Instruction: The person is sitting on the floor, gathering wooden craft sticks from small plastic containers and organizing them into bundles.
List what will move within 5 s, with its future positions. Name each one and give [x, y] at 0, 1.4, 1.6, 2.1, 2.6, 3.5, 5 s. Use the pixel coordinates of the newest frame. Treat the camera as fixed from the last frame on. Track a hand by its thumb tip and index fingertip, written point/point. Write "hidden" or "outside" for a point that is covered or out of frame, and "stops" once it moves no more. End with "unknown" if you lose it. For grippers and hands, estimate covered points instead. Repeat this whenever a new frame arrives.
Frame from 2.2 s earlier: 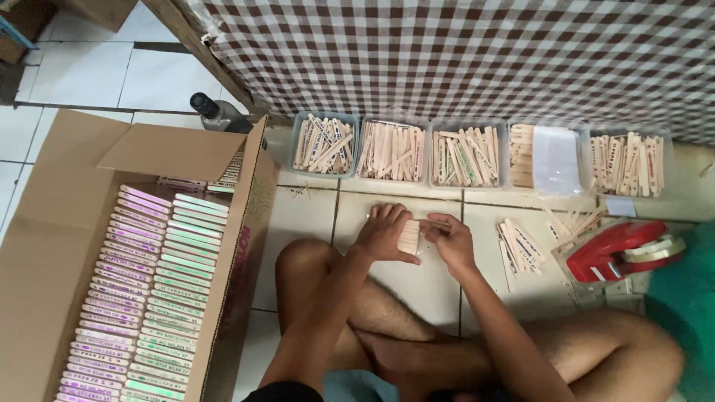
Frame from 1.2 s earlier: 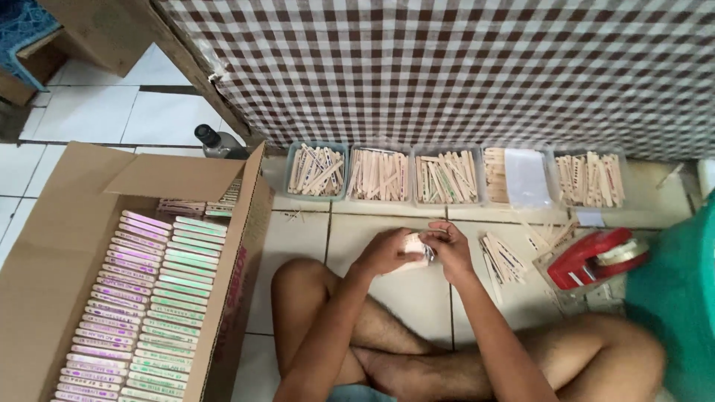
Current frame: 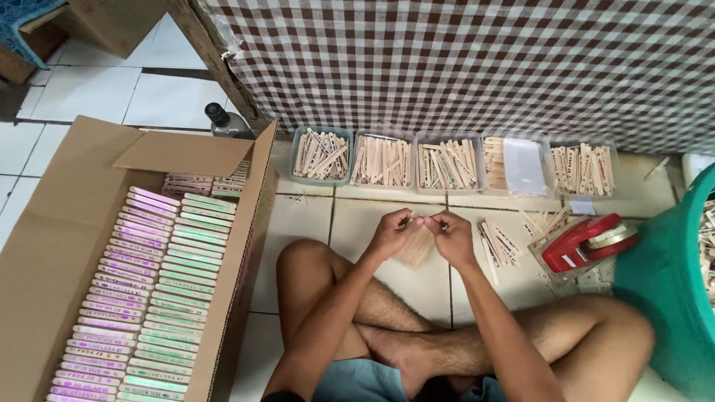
clear plastic packet of wooden craft sticks: [416, 242] [422, 221] [421, 226] [415, 244] [415, 235] [416, 232] [407, 222]
left hand: [420, 220]/[419, 224] [417, 214]/[418, 216] [414, 214]/[414, 211] [422, 218]/[418, 215] [421, 221]/[420, 215] [425, 215]/[420, 211] [433, 231]/[425, 204]
right hand: [424, 220]/[426, 229] [426, 216]/[428, 213] [431, 219]/[432, 213] [426, 221]/[427, 220] [414, 236]/[422, 224] [414, 248]/[418, 239] [509, 238]/[509, 233]

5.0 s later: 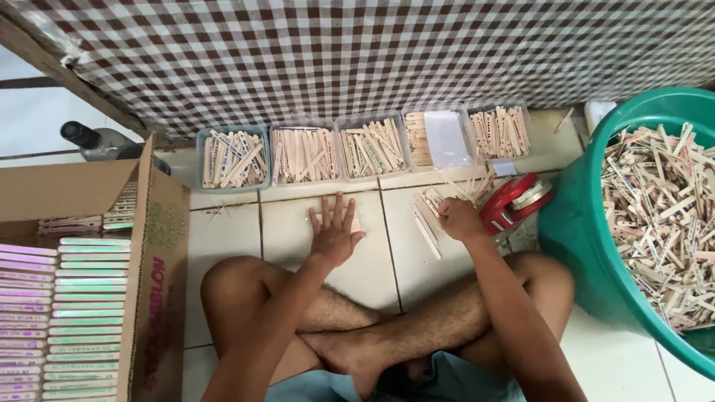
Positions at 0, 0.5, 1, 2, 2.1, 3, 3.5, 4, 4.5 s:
clear plastic packet of wooden craft sticks: [336, 224] [343, 226] [346, 222] [345, 216] stops
right hand: [441, 219]/[441, 213] [411, 226]/[407, 228] [373, 230]/[370, 232] [365, 229]/[364, 226] stops

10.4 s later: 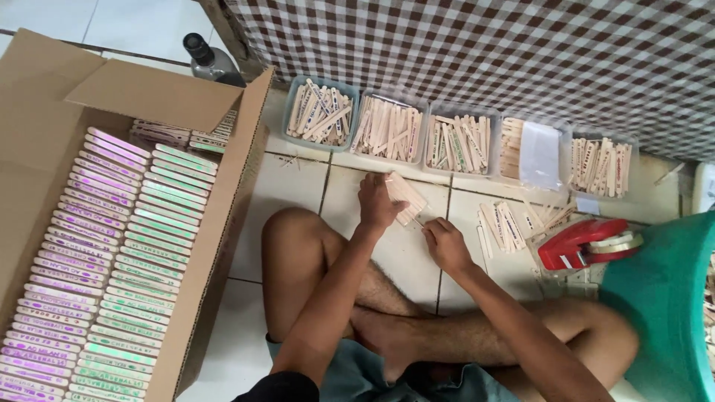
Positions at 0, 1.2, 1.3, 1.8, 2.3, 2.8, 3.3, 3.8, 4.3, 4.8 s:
clear plastic packet of wooden craft sticks: [404, 199] [408, 210] [413, 212] [419, 214] [412, 217] [412, 216] [413, 213] [413, 214] [412, 208] [412, 193]
left hand: [409, 205]/[388, 179] [400, 205]/[388, 202] [412, 207]/[405, 197] [415, 215]/[413, 215] [418, 218]/[417, 221] [422, 216]/[417, 220] [422, 213]/[417, 214] [418, 215]/[415, 216] [411, 212]/[408, 202] [411, 197]/[396, 192]
right hand: [424, 229]/[424, 229] [403, 225]/[411, 211] [409, 227]/[415, 214] [444, 231]/[442, 205] [385, 172]/[386, 158] [389, 155]/[388, 138] [398, 144]/[399, 126] [400, 142]/[401, 134] [437, 159]/[431, 166] [436, 208]/[434, 206]

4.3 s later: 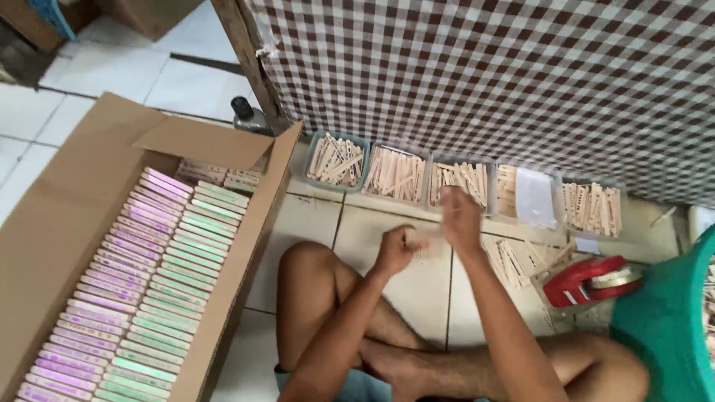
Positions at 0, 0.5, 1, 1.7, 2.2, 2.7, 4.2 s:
clear plastic packet of wooden craft sticks: [422, 242] [422, 227] [425, 260] [424, 259] [434, 250] [434, 251] [438, 245]
left hand: [421, 245]/[418, 237] [421, 230]/[407, 226] [424, 235]/[429, 235] [417, 226]/[421, 232] [427, 235]/[421, 227] [428, 234]/[426, 226] [429, 233]/[428, 224]
right hand: [443, 194]/[439, 200] [444, 241]/[443, 240] [442, 247]/[441, 248] [435, 249]/[448, 236] [451, 242]/[462, 235] [453, 245]/[464, 236] [461, 242]/[472, 238]

